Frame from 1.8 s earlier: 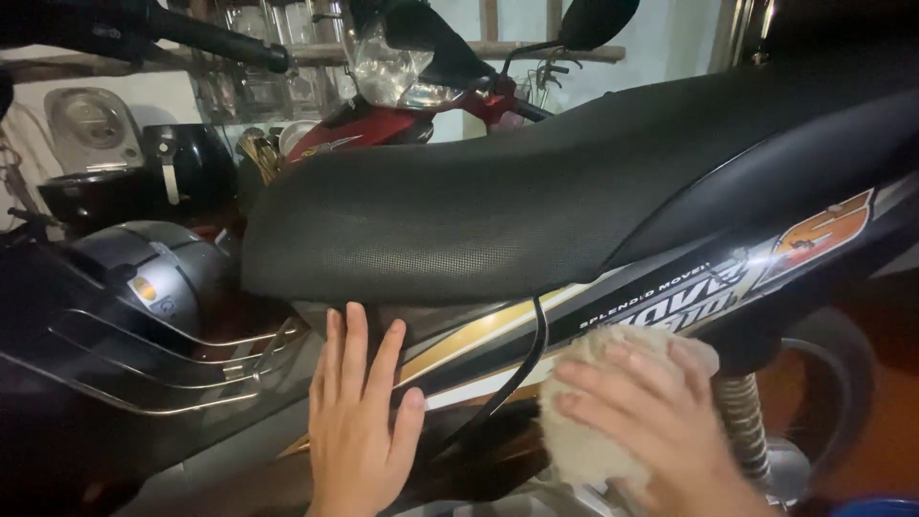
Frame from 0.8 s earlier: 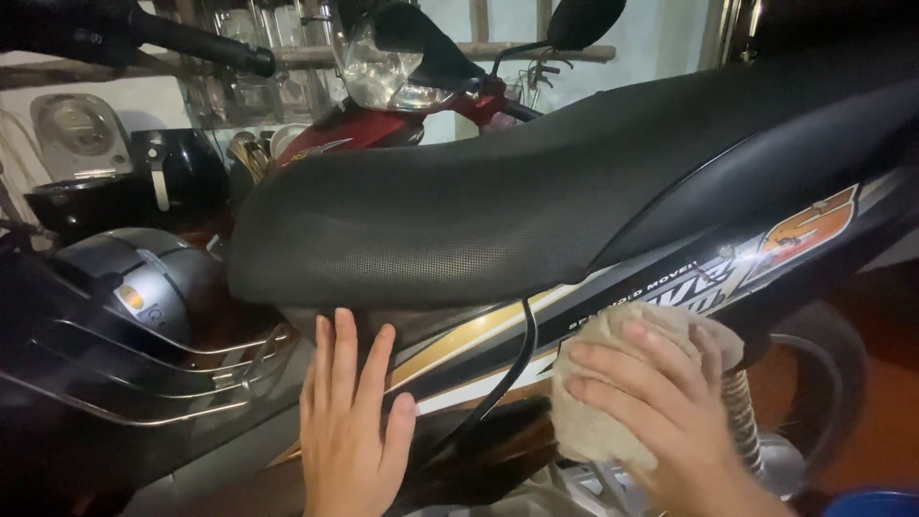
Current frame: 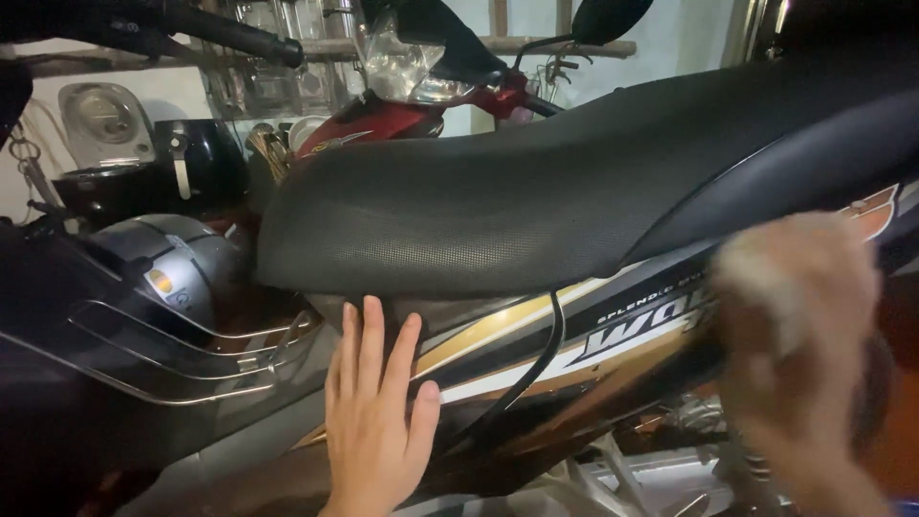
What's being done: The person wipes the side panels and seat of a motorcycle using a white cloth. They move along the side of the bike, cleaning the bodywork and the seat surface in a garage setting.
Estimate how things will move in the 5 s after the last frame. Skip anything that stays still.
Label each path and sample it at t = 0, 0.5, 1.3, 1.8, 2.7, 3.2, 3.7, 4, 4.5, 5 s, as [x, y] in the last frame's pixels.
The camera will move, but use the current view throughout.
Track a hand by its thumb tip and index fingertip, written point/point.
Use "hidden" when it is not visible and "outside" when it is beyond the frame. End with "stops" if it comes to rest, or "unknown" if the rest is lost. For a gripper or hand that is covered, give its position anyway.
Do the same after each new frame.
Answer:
white cleaning cloth: [783, 280] [755, 291] [682, 329] [726, 292] [664, 343] [655, 389] [629, 420] [818, 284] [756, 314] [863, 254]
right hand: [716, 293]/[729, 263] [689, 298]/[686, 307] [636, 356]/[637, 379] [673, 338]/[658, 328] [638, 368]/[612, 323] [660, 408]/[624, 394] [631, 500]/[583, 415] [770, 302]/[773, 274] [680, 362]/[702, 311] [803, 271]/[821, 235]

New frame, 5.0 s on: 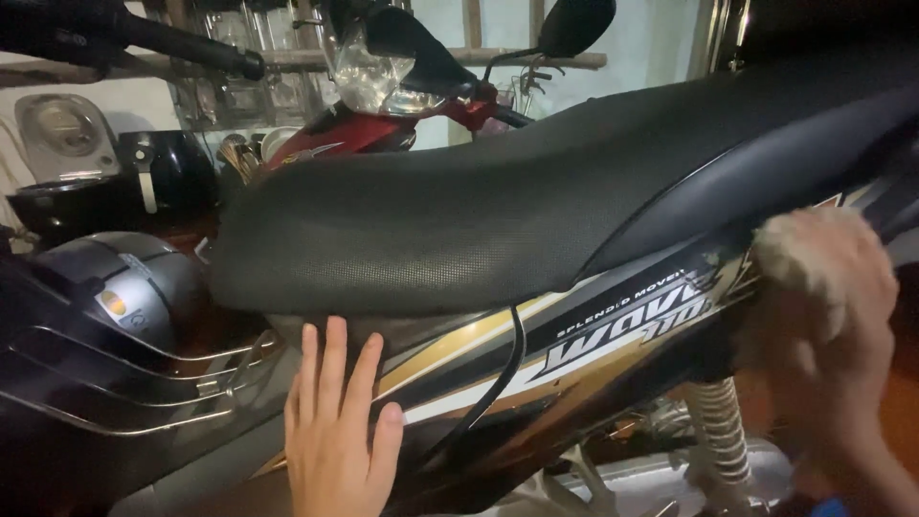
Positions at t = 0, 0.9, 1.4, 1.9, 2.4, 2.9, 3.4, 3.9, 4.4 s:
white cleaning cloth: [811, 270] [614, 389] [635, 388] [663, 361] [665, 360] [672, 349] [663, 359] [648, 353] [618, 372]
right hand: [757, 286]/[773, 251] [594, 414]/[560, 381] [636, 419]/[600, 360] [651, 394]/[607, 352] [655, 385]/[597, 360] [650, 363]/[627, 345] [656, 381]/[606, 347] [630, 376]/[579, 352] [583, 447]/[540, 388]

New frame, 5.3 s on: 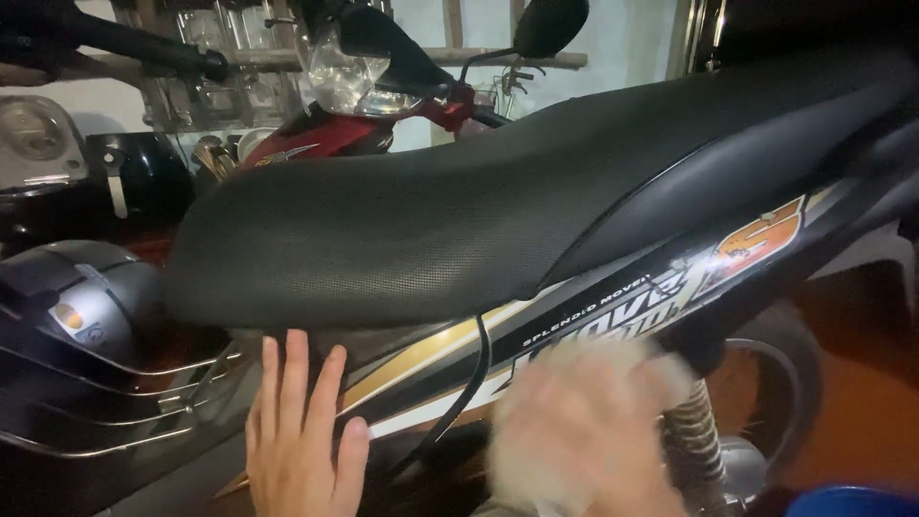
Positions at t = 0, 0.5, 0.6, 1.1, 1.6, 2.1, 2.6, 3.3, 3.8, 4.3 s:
white cleaning cloth: [577, 416] [557, 437] [561, 437] [565, 432] [604, 373] [548, 413] [594, 360] [768, 251] [749, 269] [707, 274]
right hand: [568, 439]/[559, 436] [590, 413]/[578, 415] [529, 481]/[530, 442] [537, 449]/[516, 428] [581, 401]/[565, 377] [518, 430]/[496, 402] [589, 386]/[545, 354] [732, 265]/[720, 277] [698, 285]/[702, 259] [651, 301]/[671, 307]

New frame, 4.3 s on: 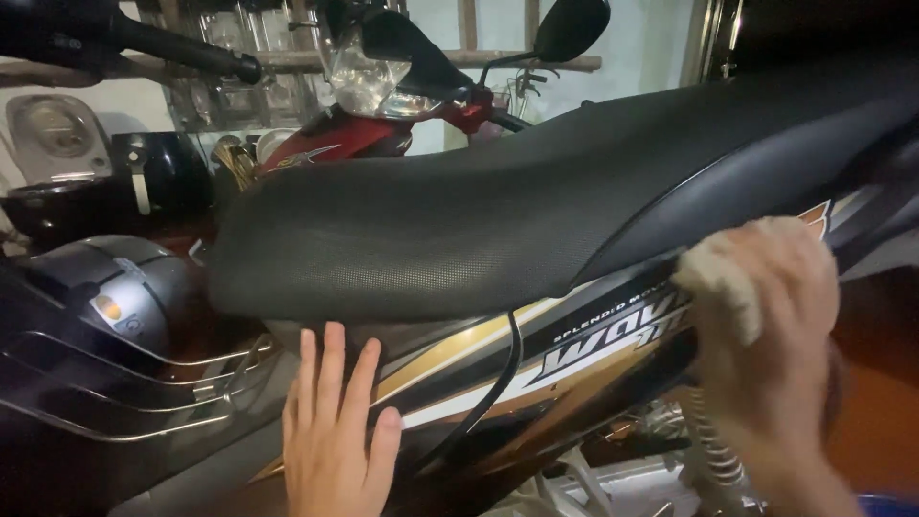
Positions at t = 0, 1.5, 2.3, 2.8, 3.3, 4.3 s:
white cleaning cloth: [744, 276] [717, 293] [615, 391] [616, 381] [614, 393] [565, 399]
right hand: [685, 301]/[707, 308] [659, 313]/[641, 285] [624, 412]/[576, 395] [605, 370]/[597, 370] [613, 384]/[579, 386] [546, 418]/[516, 411]

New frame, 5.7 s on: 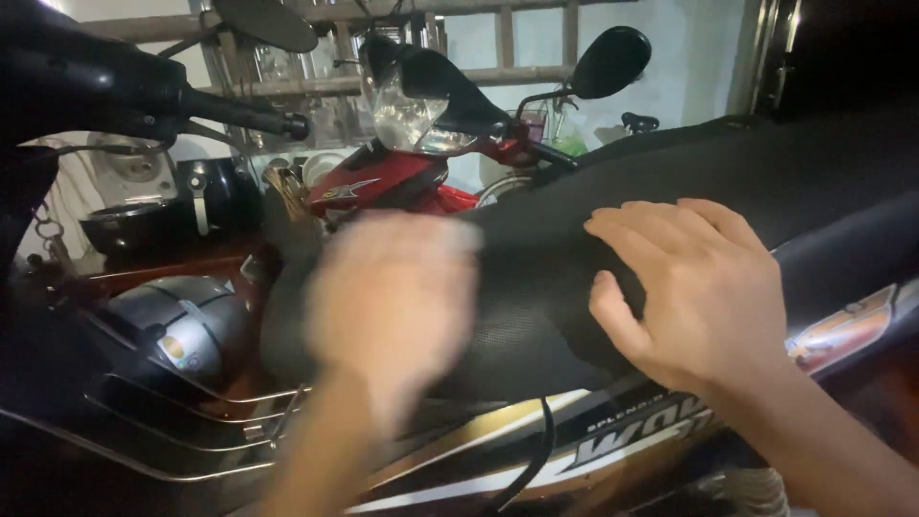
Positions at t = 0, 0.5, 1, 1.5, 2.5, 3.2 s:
white cleaning cloth: [393, 280] [424, 289] [471, 294] [474, 301] [502, 279] [383, 275]
left hand: [450, 248]/[466, 254] [462, 275]/[476, 264] [513, 275]/[519, 249] [537, 283]/[543, 248] [565, 273]/[579, 242] [463, 270]/[466, 250]
right hand: [608, 269]/[593, 228] [614, 268]/[594, 230] [636, 268]/[597, 235] [647, 273]/[609, 236] [639, 276]/[607, 230] [683, 247]/[645, 215]

